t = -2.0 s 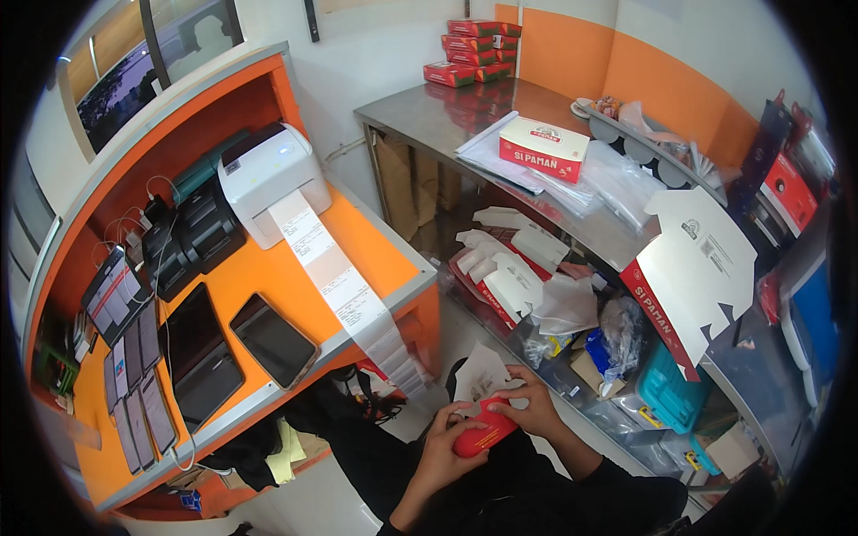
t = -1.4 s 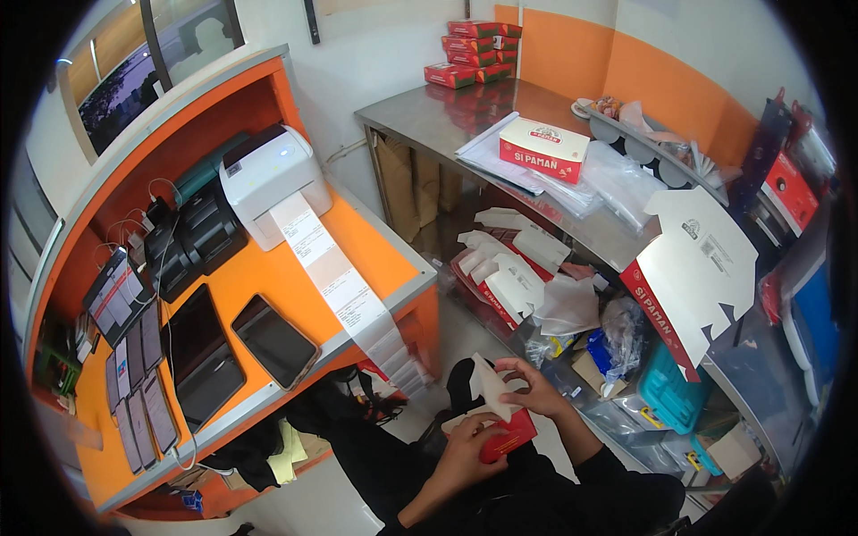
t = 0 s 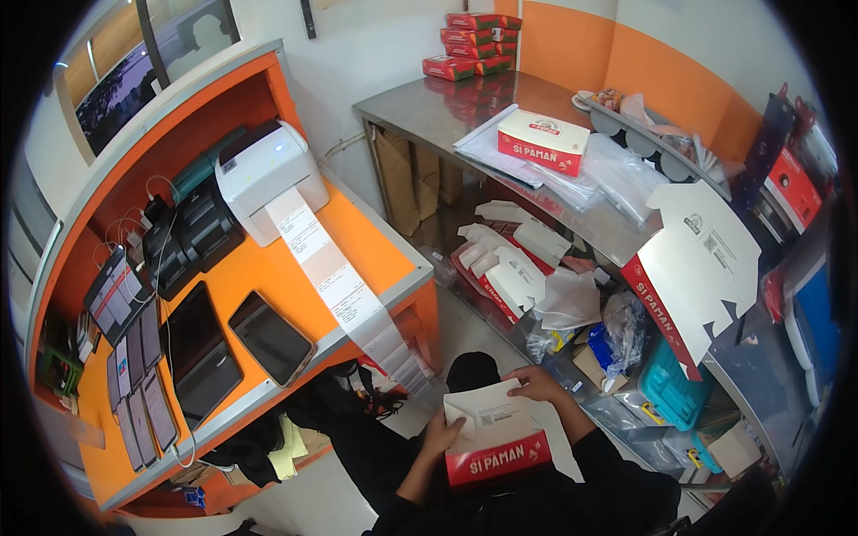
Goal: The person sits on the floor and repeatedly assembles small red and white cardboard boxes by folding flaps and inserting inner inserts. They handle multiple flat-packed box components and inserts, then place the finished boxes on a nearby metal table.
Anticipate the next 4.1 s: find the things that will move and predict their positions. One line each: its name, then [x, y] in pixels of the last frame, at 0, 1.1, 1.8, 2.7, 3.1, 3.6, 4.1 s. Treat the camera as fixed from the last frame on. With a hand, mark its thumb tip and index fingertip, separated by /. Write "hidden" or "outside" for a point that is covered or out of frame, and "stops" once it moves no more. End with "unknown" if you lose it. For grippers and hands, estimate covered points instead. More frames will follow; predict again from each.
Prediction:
red and white cardboard box: [493, 434] [487, 427] [471, 422] [480, 423] [478, 422] [482, 421] [468, 423]
left hand: [461, 417]/[457, 405] [437, 422]/[434, 417] [428, 428]/[426, 427] [438, 424]/[435, 418] [440, 421]/[434, 411] [450, 415]/[444, 401] [455, 422]/[446, 397]
right hand: [507, 391]/[502, 379] [522, 394]/[528, 394] [516, 398]/[512, 384] [510, 407]/[516, 397] [509, 410]/[516, 400] [481, 441]/[468, 401] [461, 436]/[452, 395]

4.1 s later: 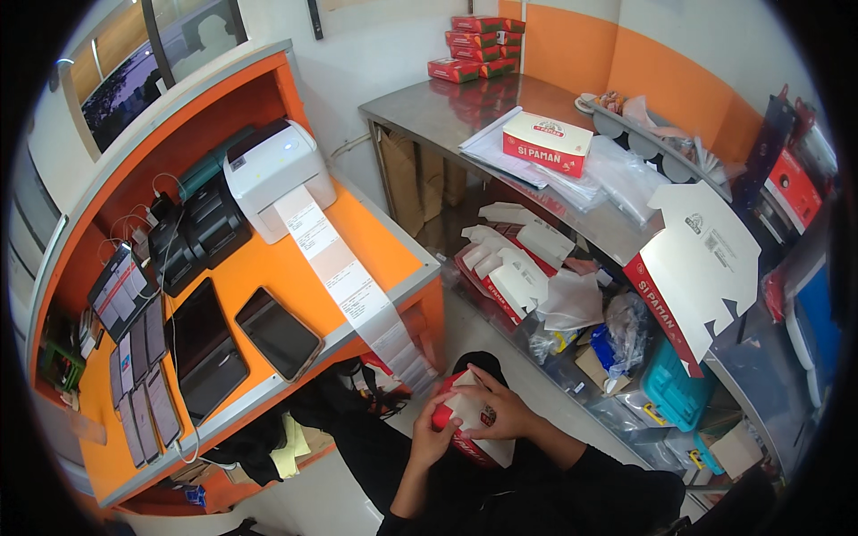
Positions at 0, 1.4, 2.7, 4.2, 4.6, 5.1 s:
red and white cardboard box: [473, 419] [472, 421] [456, 409] hidden hidden hidden
red and white cardboard box blank: [693, 271] [693, 271] [693, 271] [487, 371] [437, 385] [442, 405]
left hand: [461, 419]/[451, 394] [467, 418]/[440, 385] [460, 435]/[452, 416] [443, 428]/[400, 381] [403, 440]/[395, 407] [420, 446]/[405, 409]
right hand: [466, 433]/[458, 391] [475, 403]/[474, 369] [475, 442]/[475, 385] [525, 410]/[505, 405] [517, 383]/[507, 369] [480, 415]/[471, 394]

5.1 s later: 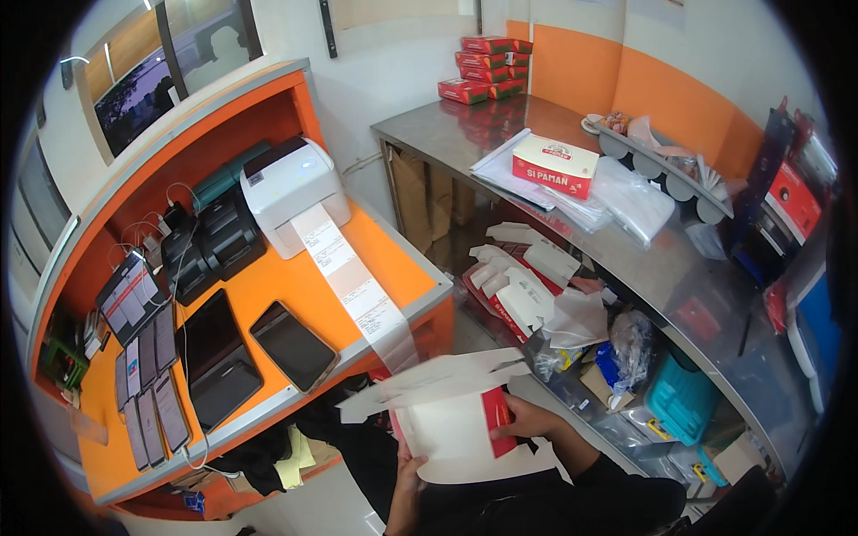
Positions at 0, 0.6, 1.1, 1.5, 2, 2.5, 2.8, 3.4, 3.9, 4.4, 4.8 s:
red and white cardboard box blank: [450, 419] [455, 417] [441, 423] [447, 428] [449, 429] [452, 427] [489, 415] [503, 424] [508, 429] [507, 428] [506, 409]
left hand: [428, 459]/[414, 423] [488, 429]/[495, 422] [477, 422]/[481, 410] [478, 424]/[480, 412] [482, 429]/[471, 417] [486, 429]/[471, 412] [490, 443]/[492, 424] [501, 450]/[487, 432] [515, 461]/[509, 437] [509, 453]/[499, 431] [499, 450]/[501, 425]
right hand: [488, 429]/[479, 409] [503, 403]/[493, 420] [497, 425]/[503, 398] [500, 427]/[489, 423] [501, 431]/[489, 428] [499, 427]/[489, 421] [536, 387]/[521, 385] [512, 430]/[507, 412] [517, 410]/[523, 395] stops

